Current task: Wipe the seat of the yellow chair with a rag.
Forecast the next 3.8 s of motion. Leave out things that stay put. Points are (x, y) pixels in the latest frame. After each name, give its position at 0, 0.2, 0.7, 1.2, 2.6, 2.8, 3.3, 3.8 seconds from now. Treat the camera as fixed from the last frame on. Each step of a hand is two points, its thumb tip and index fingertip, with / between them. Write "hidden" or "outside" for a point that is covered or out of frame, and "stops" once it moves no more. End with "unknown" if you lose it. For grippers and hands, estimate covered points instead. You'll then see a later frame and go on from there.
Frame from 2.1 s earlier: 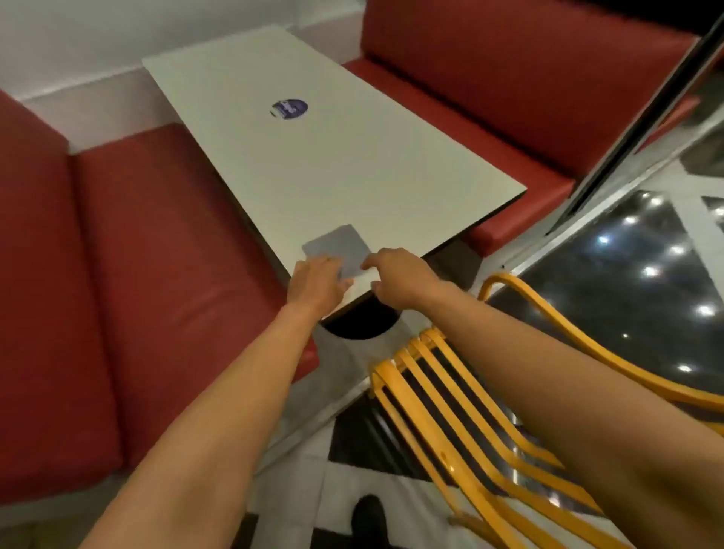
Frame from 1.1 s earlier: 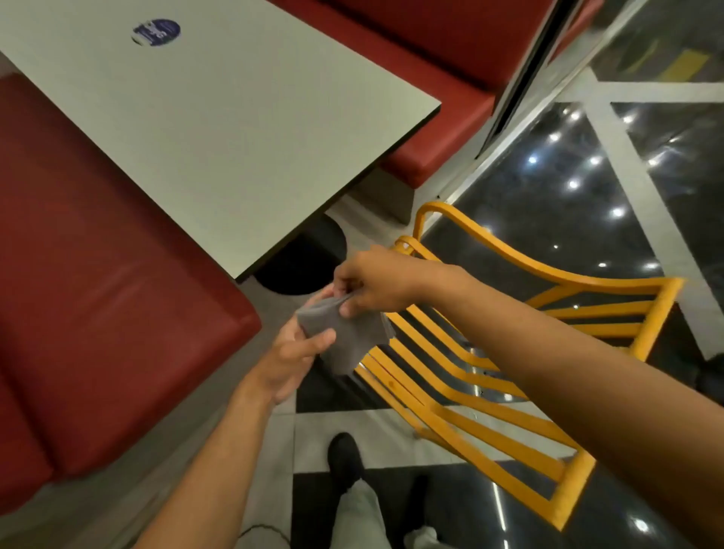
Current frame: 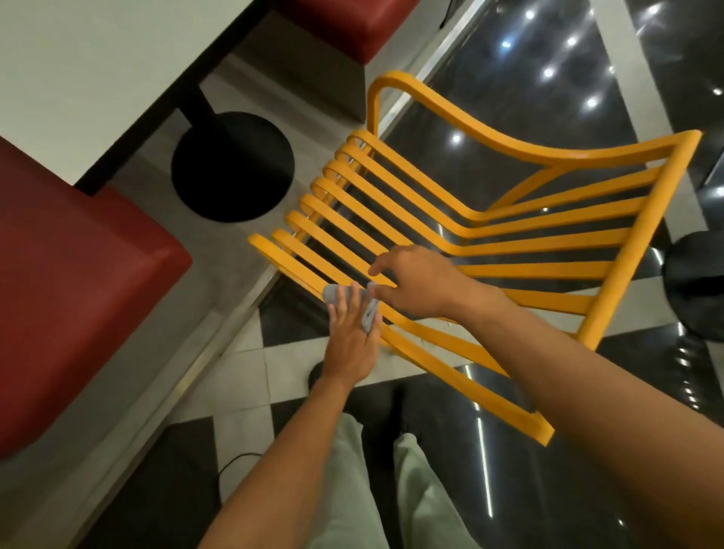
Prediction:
gray rag: (351, 301) (390, 328) (458, 370) (439, 408) (572, 431) (610, 429) (598, 357) (559, 388)
left hand: (377, 312)/(364, 281) (414, 335)/(397, 310) (480, 369)/(455, 349) (419, 390)/(433, 382) (616, 470)/(565, 401) (670, 486)/(584, 386) (601, 384)/(576, 333) (552, 419)/(549, 367)
right hand: (370, 283)/(370, 265) (379, 293)/(378, 277) (399, 315)/(394, 302) (497, 322)/(486, 308) (626, 367)/(601, 342) (655, 364)/(645, 344) (673, 360)/(667, 346) (723, 329)/(706, 314)

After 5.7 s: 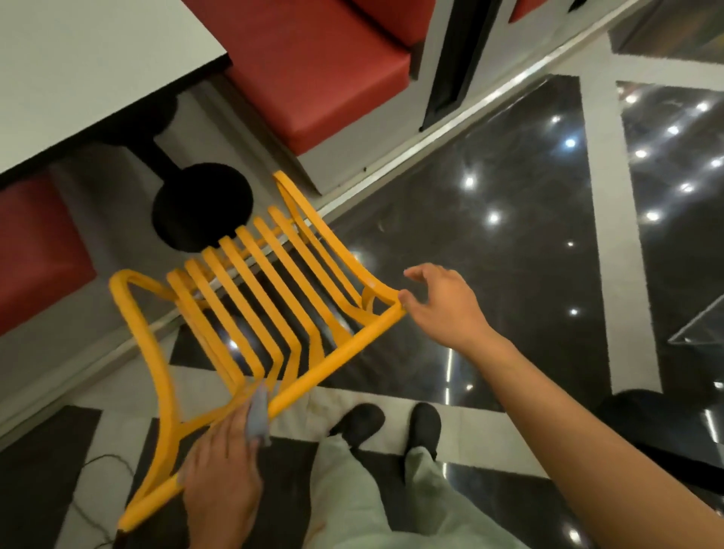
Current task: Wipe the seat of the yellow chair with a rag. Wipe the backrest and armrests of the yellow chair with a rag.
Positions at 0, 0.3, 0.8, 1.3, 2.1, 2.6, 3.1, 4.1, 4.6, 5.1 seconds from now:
gray rag: (256, 412) (407, 292) (247, 430) (262, 419) (368, 347) (417, 307) (340, 305) (373, 300) (332, 243) (275, 163)
left hand: (254, 437)/(249, 402) (411, 319)/(405, 287) (245, 463)/(231, 427) (290, 419)/(261, 408) (375, 365)/(375, 334) (393, 279)/(393, 279) (317, 283)/(314, 292) (387, 263)/(377, 295) (335, 220)/(325, 245) (291, 157)/(285, 152)
right hand: (404, 293)/(410, 274) (427, 295)/(429, 277) (374, 332)/(370, 306) (397, 317)/(397, 292) (429, 287)/(426, 268) (463, 253)/(449, 238) (438, 215)/(426, 213) (356, 182)/(344, 189) (330, 174)/(316, 179) (300, 148)/(291, 157)

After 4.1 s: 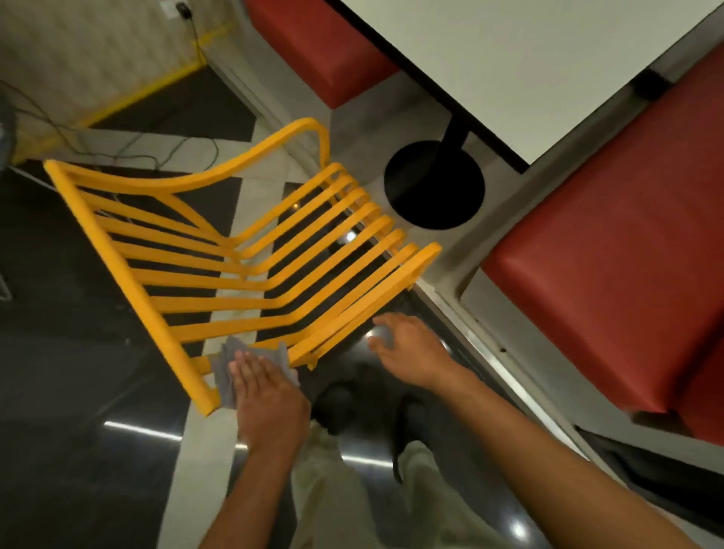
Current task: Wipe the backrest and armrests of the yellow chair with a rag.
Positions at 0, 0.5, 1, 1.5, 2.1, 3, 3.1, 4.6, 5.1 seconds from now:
gray rag: (243, 362) (342, 314) (428, 243) (317, 309) (460, 257) (424, 320) (408, 344) (346, 299) (387, 330)
left hand: (287, 379)/(257, 367) (369, 316)/(344, 307) (437, 260)/(445, 252) (335, 313)/(312, 314) (456, 263)/(465, 267) (410, 300)/(417, 300) (394, 326)/(400, 326) (367, 301)/(358, 306) (369, 326)/(374, 321)
right hand: (373, 336)/(374, 322) (404, 305)/(405, 289) (433, 267)/(425, 258) (449, 260)/(441, 249) (457, 258)/(453, 247) (404, 267)/(400, 257) (401, 262)/(397, 254) (402, 272)/(396, 261) (367, 309)/(366, 294)

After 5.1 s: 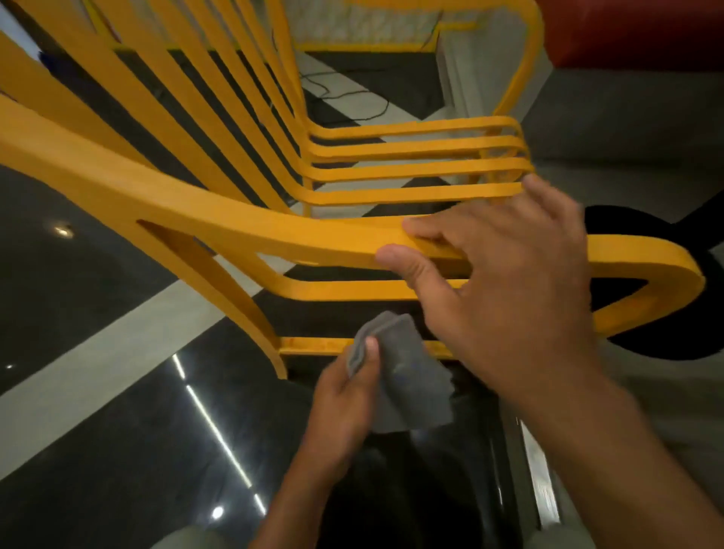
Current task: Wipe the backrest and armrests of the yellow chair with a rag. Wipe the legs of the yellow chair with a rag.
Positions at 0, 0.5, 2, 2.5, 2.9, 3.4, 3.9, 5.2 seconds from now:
gray rag: (404, 376) (316, 343) (505, 348) (461, 354) (489, 352) (501, 357) (313, 345) (260, 355)
left hand: (376, 336)/(393, 338) (311, 376)/(300, 338) (548, 378)/(528, 338) (465, 382)/(479, 355) (507, 369)/(507, 339) (490, 395)/(516, 353) (329, 357)/(321, 325) (228, 345)/(237, 339)
right hand: (390, 240)/(415, 224) (387, 257)/(404, 214) (580, 260)/(590, 226) (561, 260)/(572, 227) (575, 260)/(583, 224) (577, 266)/(587, 227) (557, 280)/(591, 246) (380, 389)/(379, 376)

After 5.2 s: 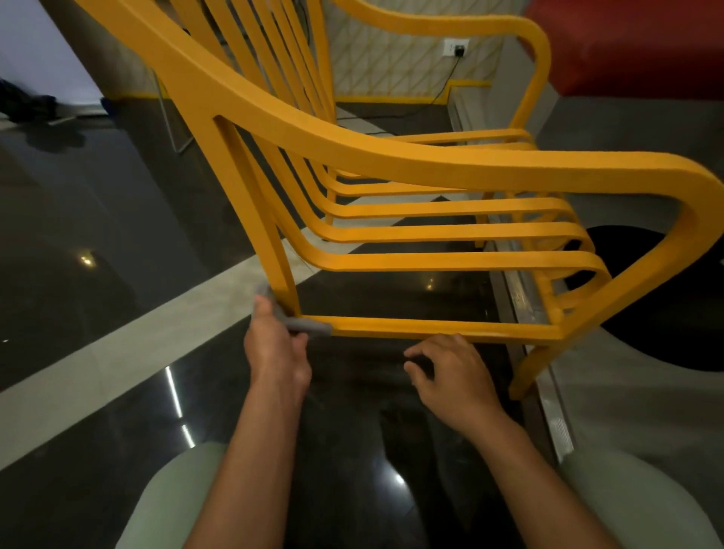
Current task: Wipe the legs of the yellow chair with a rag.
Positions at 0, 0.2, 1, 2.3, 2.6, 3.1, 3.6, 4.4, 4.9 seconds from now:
gray rag: (288, 318) (253, 264) (236, 216) hidden outside outside outside outside (445, 17)
left hand: (261, 298)/(267, 303) (247, 263)/(266, 256) (169, 180)/(226, 204) unknown
right hand: (408, 362)/(406, 351) (403, 363)/(400, 354) (294, 238)/(333, 244) unknown

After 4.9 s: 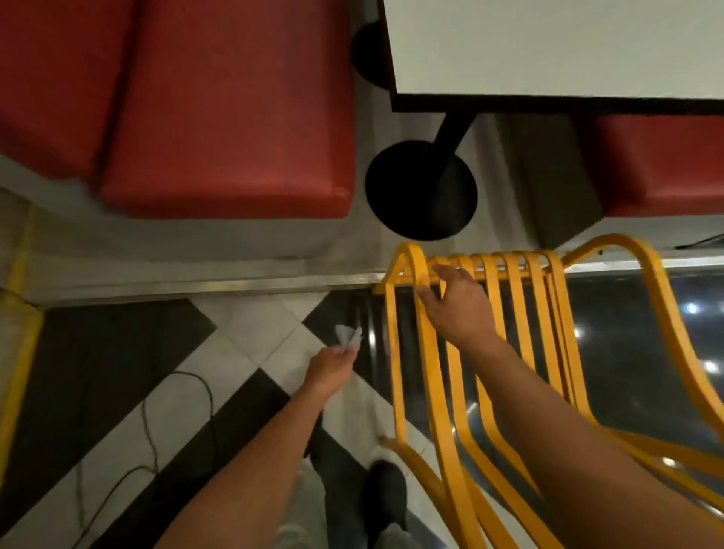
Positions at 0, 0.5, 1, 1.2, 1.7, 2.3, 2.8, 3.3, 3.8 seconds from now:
gray rag: (347, 338) (398, 293) (407, 416) (403, 419) (408, 391) (365, 369) (397, 276) (423, 201) outside
left hand: (359, 337)/(357, 360) (401, 312)/(402, 300) (398, 437)/(414, 420) (393, 439)/(408, 428) (390, 421)/(410, 407) (367, 366)/(370, 369) (391, 257)/(400, 256) (405, 179)/(390, 194) outside
right hand: (420, 285)/(435, 268) (411, 260)/(417, 255) (411, 258)/(417, 252) (410, 259)/(416, 253) (409, 260)/(416, 253) (396, 313)/(399, 274) (427, 269)/(423, 246) (463, 214)/(457, 193) outside

